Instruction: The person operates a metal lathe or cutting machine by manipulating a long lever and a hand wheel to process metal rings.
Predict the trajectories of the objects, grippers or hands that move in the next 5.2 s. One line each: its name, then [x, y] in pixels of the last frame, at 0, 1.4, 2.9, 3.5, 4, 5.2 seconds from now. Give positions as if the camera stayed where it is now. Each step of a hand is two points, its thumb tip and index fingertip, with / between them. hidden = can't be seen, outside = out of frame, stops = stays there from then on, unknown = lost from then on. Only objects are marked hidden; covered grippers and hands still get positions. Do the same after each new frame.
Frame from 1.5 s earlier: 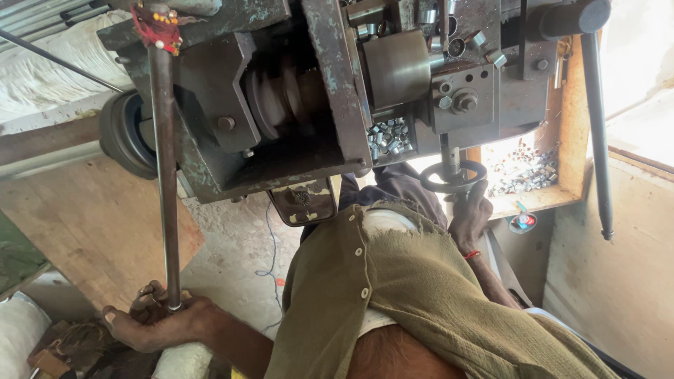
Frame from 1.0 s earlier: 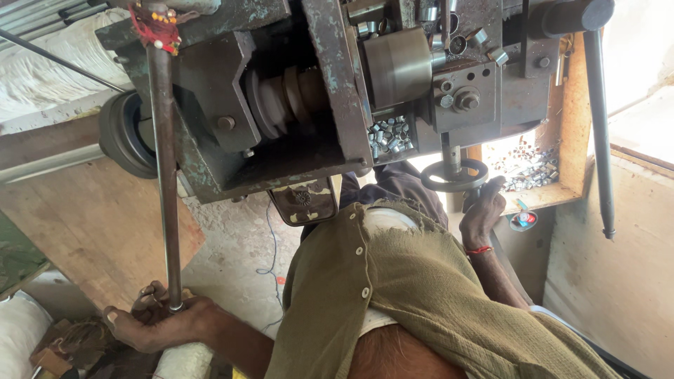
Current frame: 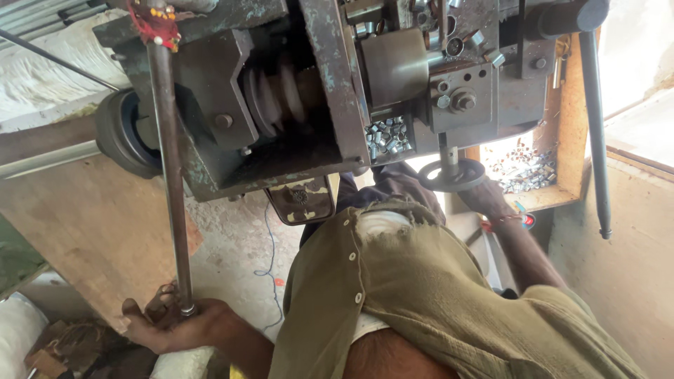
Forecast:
left hand: [131, 322]/[130, 297] [118, 313]/[123, 294] [116, 314]/[121, 299] stops
right hand: [446, 180]/[444, 171] [508, 180]/[473, 195] [463, 186]/[457, 178] [494, 182]/[465, 201] [511, 178]/[475, 196] [430, 191]/[432, 181]

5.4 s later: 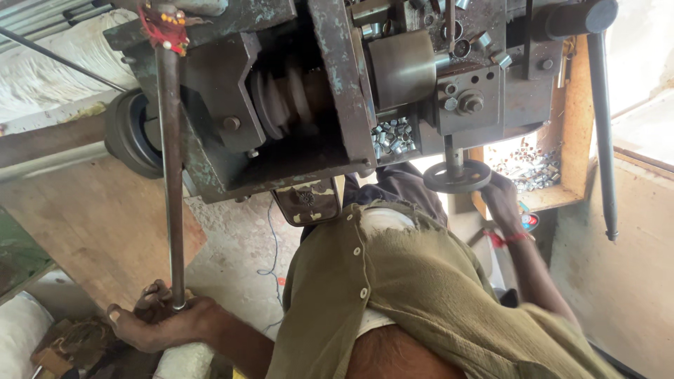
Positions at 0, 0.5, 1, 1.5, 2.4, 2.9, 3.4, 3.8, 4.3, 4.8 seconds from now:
long steel lever with red cloth: [173, 168] [172, 171] [171, 172] [169, 169] [174, 167] [178, 168] [178, 168] [207, 174] stops
left hand: [114, 319]/[118, 297] [113, 318]/[117, 303] [117, 318]/[121, 298] [112, 316]/[117, 296] [117, 318]/[119, 297] [117, 317]/[118, 299] [121, 320]/[127, 296] [222, 295]/[193, 304] [239, 299]/[204, 295] [240, 296]/[217, 292]
right hand: [464, 184]/[460, 174] [488, 185]/[459, 200] [507, 179]/[476, 198] [447, 176]/[446, 181] [475, 189]/[467, 173] [485, 183]/[460, 203] [447, 185]/[446, 193] [449, 199]/[445, 201] [414, 188]/[411, 170] [406, 191]/[406, 160]

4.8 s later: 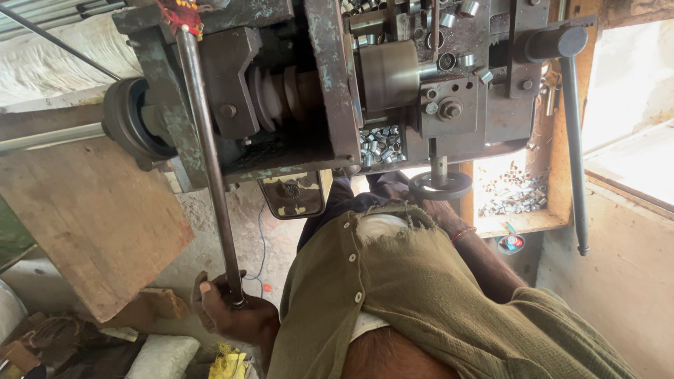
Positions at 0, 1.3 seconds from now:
right hand: [398, 201]/[398, 171] [420, 195]/[410, 195]

